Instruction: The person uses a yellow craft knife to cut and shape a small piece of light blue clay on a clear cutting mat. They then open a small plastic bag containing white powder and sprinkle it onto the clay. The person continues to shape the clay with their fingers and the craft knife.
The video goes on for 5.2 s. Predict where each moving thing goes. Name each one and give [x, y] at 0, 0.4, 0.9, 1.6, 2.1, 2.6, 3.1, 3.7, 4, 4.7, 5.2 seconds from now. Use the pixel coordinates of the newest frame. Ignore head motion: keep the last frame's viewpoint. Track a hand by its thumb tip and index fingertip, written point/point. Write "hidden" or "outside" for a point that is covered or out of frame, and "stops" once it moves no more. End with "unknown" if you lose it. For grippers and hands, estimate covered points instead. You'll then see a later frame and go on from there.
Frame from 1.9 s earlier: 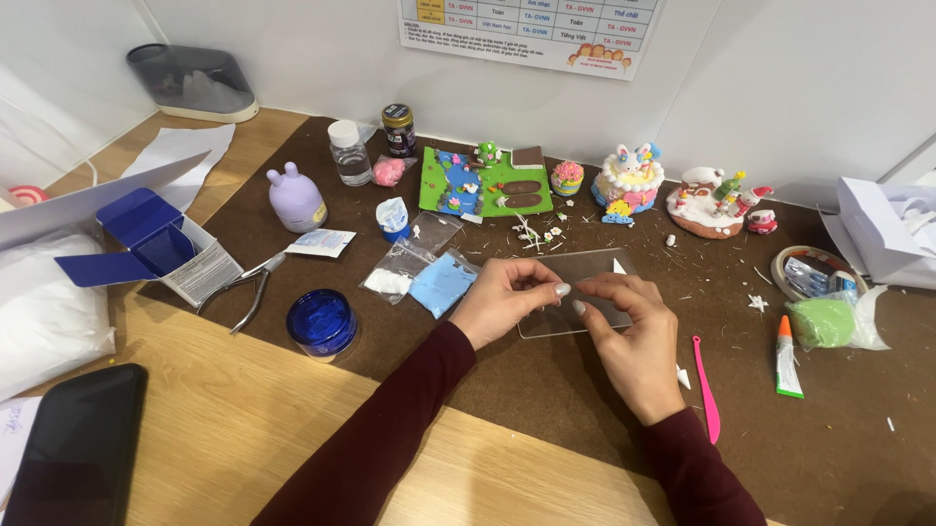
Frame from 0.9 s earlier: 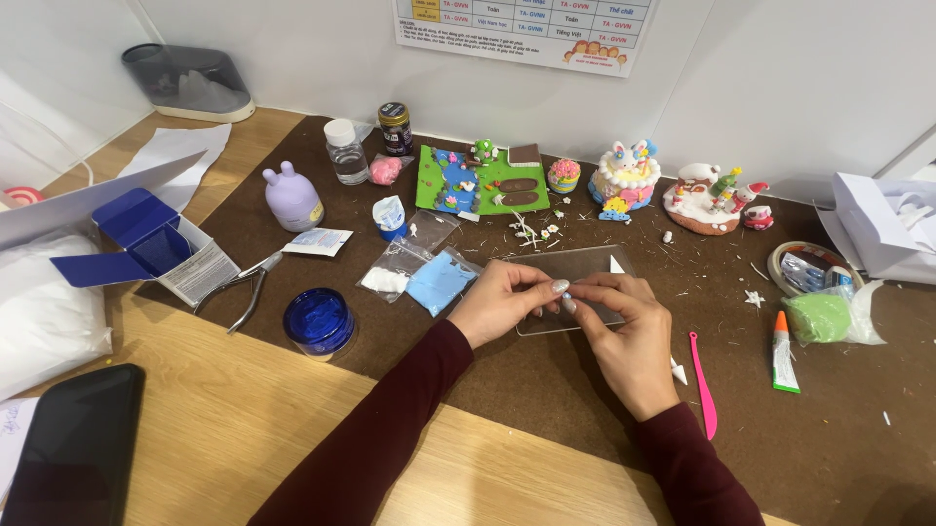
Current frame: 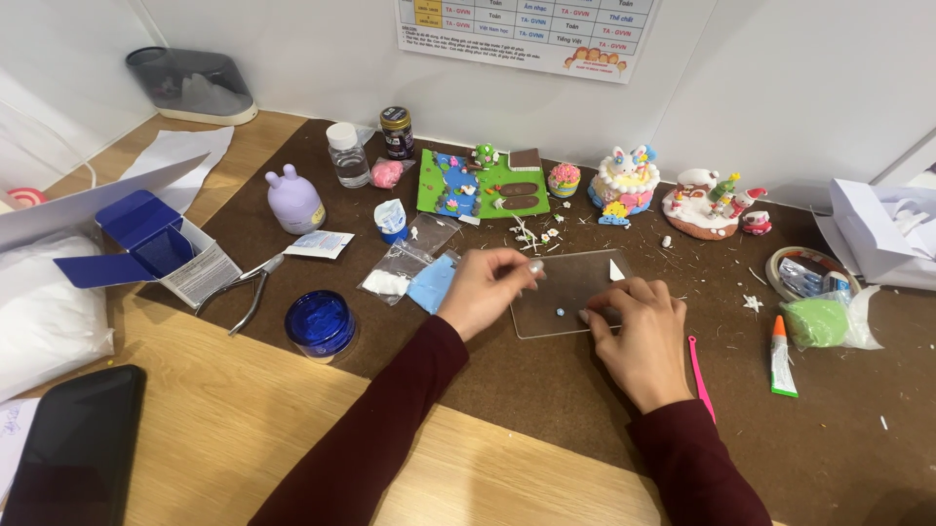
yellow craft knife with white tips: [649, 326] [649, 326] [630, 319] [631, 319] [655, 325] [672, 329] stops
left hand: [536, 268]/[541, 275] [524, 284]/[523, 275] [519, 285]/[519, 284] [529, 274]/[538, 266] [553, 292]/[536, 286] [543, 294]/[541, 283] [552, 277]/[529, 300] [550, 297]/[536, 293] [542, 280]/[542, 293] [549, 292]/[543, 291] [543, 285]/[545, 282]
right hand: [589, 318]/[592, 312] [591, 313]/[594, 314] [622, 281]/[623, 280] [585, 303]/[601, 292] [601, 294]/[599, 299] [600, 299]/[602, 298] [612, 292]/[615, 304] [602, 297]/[609, 302] [607, 293]/[612, 306] [597, 291]/[605, 303] [606, 298]/[607, 297]

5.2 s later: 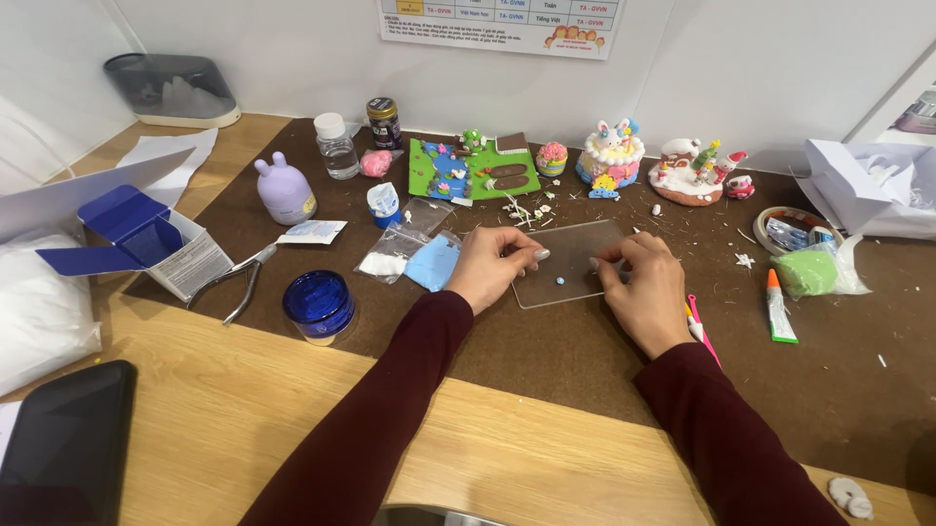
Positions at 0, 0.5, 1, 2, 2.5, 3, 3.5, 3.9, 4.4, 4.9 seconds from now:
left hand: [541, 253]/[542, 251] [547, 251]/[539, 256] [552, 255]/[543, 257] [563, 230]/[567, 270] [558, 233]/[560, 255] [575, 261]/[589, 238] [573, 246]/[577, 256] [566, 255]/[567, 251] [562, 259]/[557, 251] [563, 253]/[554, 258]
right hand: [603, 263]/[604, 263] [600, 262]/[602, 264] [596, 263]/[600, 263] [580, 253]/[580, 265] [585, 260]/[582, 260] [593, 250]/[584, 277] [595, 240]/[576, 273] [602, 241]/[586, 265] stops

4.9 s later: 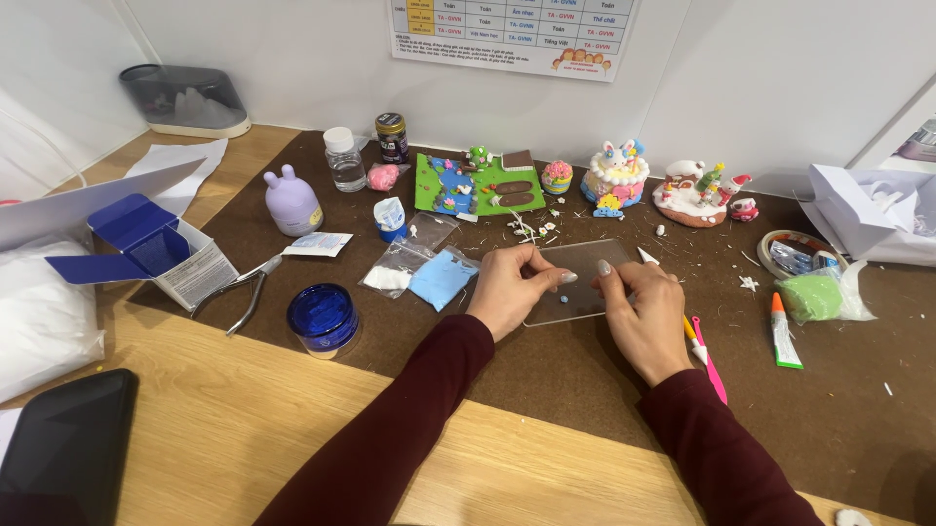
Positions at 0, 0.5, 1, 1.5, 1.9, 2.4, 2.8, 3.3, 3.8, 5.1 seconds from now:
small light blue clay ball: [563, 300] [564, 299] [577, 283] [576, 281] [584, 268] stops
left hand: [567, 271]/[559, 276] [565, 264]/[554, 271] [561, 259]/[557, 266] [565, 258]/[552, 273] [561, 256]/[551, 271] [560, 259]/[559, 275] [565, 288]/[568, 287] [513, 287]/[554, 263] [505, 286]/[548, 268] [563, 317]/[558, 287]
right hand: [604, 264]/[594, 288] [569, 303]/[569, 289] [596, 284]/[594, 274] [585, 290]/[583, 280] [602, 259]/[601, 259] [626, 255]/[623, 259] [599, 281]/[596, 276] [555, 311]/[554, 285] [547, 332]/[543, 301] [644, 279]/[635, 265]

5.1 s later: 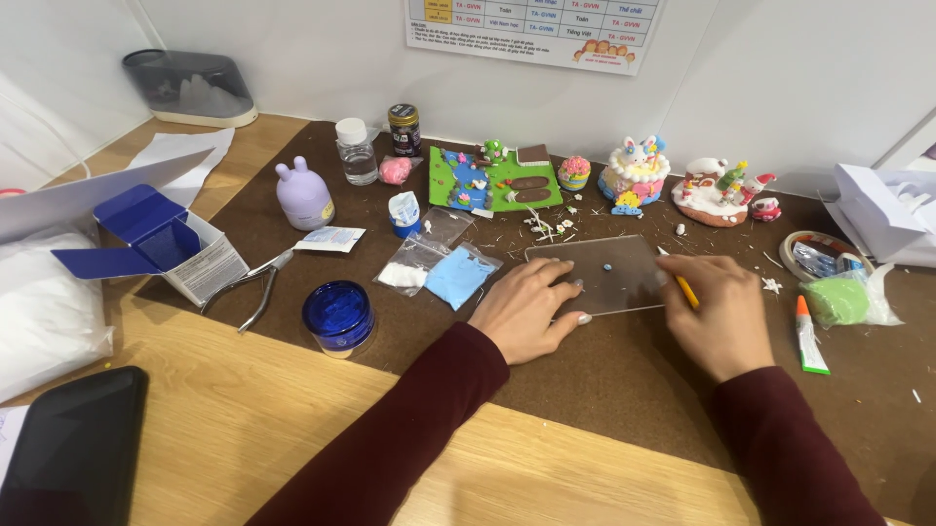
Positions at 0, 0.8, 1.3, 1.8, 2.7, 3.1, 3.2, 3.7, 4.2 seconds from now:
yellow craft knife with white tips: [692, 298] [692, 298] [692, 298] [692, 298] [696, 299] [703, 285] [702, 280] [717, 282] [727, 273]
left hand: [583, 316]/[577, 286] [578, 311]/[581, 290] [576, 311]/[583, 246] [572, 317]/[563, 254] [580, 310]/[576, 270] [577, 310]/[573, 292] [580, 308]/[579, 280] [577, 309]/[585, 292] [578, 308]/[579, 243]
right hand: [666, 279]/[657, 264] [632, 295]/[633, 269] [632, 296]/[631, 265] [585, 311]/[570, 287] [695, 301]/[695, 270] [704, 288]/[707, 235] [705, 285]/[700, 224] [722, 258]/[708, 229] [736, 262]/[718, 221]

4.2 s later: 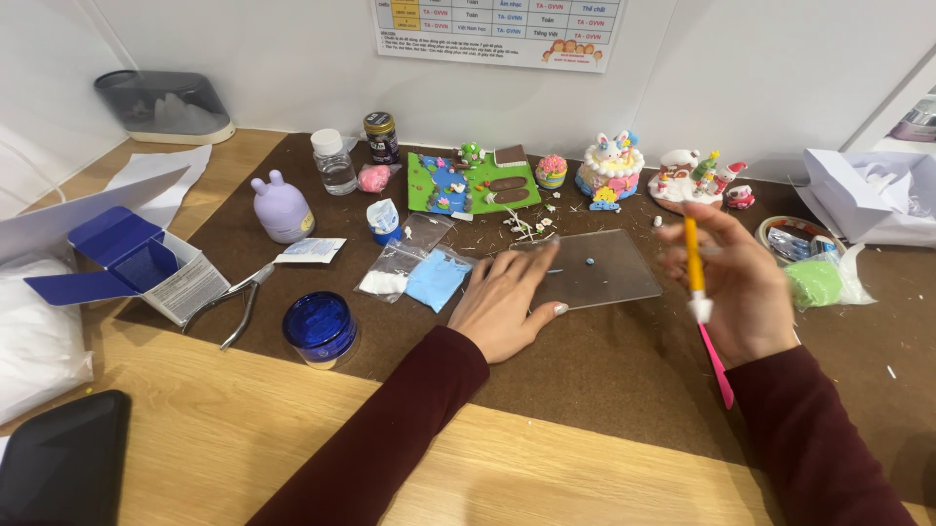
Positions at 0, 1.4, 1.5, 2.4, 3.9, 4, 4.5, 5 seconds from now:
yellow craft knife with white tips: [695, 263] [613, 314] [613, 313] [621, 309] [642, 291] [642, 292] [645, 305] [651, 305]
left hand: [558, 305]/[555, 241] [562, 310]/[559, 266] [564, 309]/[561, 270] [555, 301]/[554, 269] [557, 301]/[552, 268] [557, 301]/[553, 268] [563, 307]/[566, 284] [566, 309]/[570, 288]
right hand: [705, 252]/[687, 212] [587, 303]/[576, 296] [588, 303]/[576, 297] [594, 299]/[582, 291] [618, 288]/[604, 280] [618, 290]/[604, 282] [612, 293]/[603, 296] [620, 295]/[614, 303]

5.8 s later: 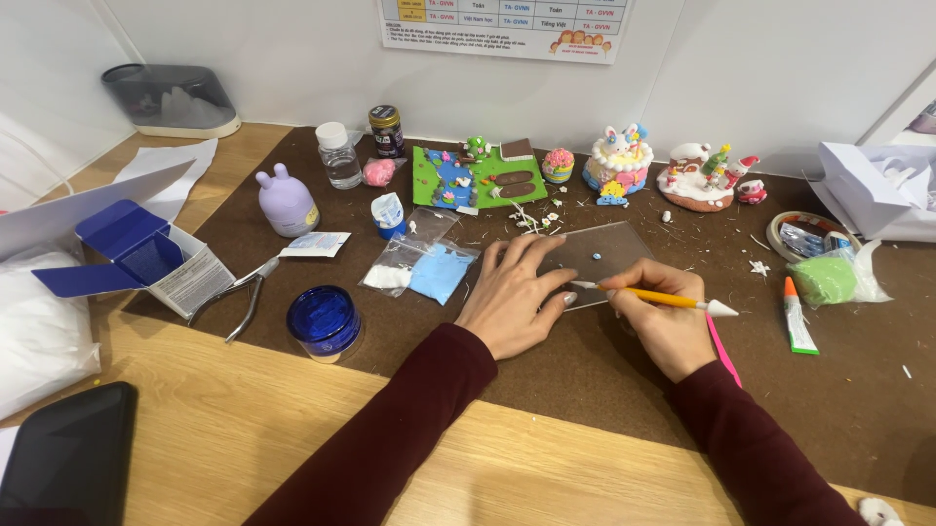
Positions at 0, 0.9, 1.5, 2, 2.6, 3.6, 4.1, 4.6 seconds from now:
yellow craft knife with white tips: [654, 297] [664, 300] [668, 307] [669, 302] [603, 335] [610, 328] stops
left hand: [566, 296]/[570, 279] [570, 308]/[579, 289] [570, 310]/[577, 289] [548, 279]/[556, 268] [539, 275]/[536, 274] stops
right hand: [614, 297]/[603, 288] [631, 292]/[617, 293] [631, 296]/[630, 310] [627, 292]/[618, 291] [586, 321]/[575, 309] [593, 326]/[581, 302] [599, 314]/[587, 292] [601, 315]/[587, 294]

